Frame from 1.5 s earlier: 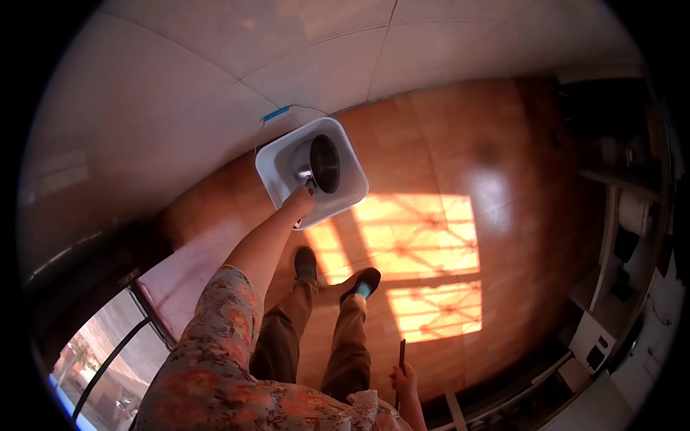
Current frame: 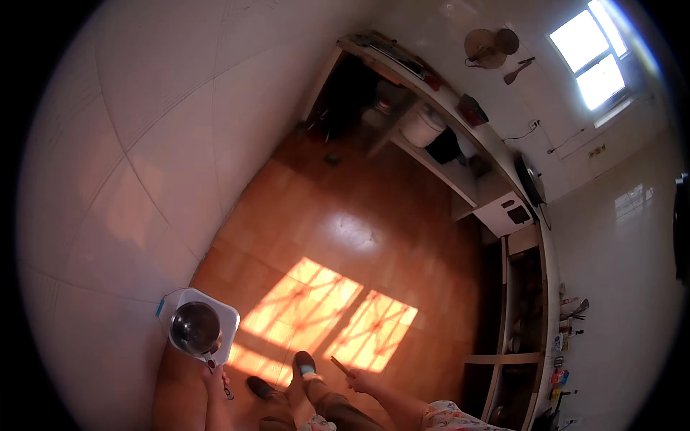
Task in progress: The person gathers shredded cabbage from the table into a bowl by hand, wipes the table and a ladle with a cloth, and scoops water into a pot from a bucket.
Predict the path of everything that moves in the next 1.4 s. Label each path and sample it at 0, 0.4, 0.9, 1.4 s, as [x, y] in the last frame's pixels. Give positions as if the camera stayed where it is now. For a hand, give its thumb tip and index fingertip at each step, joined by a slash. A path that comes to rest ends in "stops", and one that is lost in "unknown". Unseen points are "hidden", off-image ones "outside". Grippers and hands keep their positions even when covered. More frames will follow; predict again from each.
steel saucepan with long handle: [195, 329] [188, 353] outside outside
pair of wooden chopsticks: [342, 367] [350, 367] [337, 368] [305, 406]
left hand: [222, 366]/[219, 366] [225, 406]/[222, 407] outside outside
right hand: [345, 378]/[349, 382] [353, 377]/[355, 378] [346, 372]/[350, 372] [316, 410]/[321, 407]

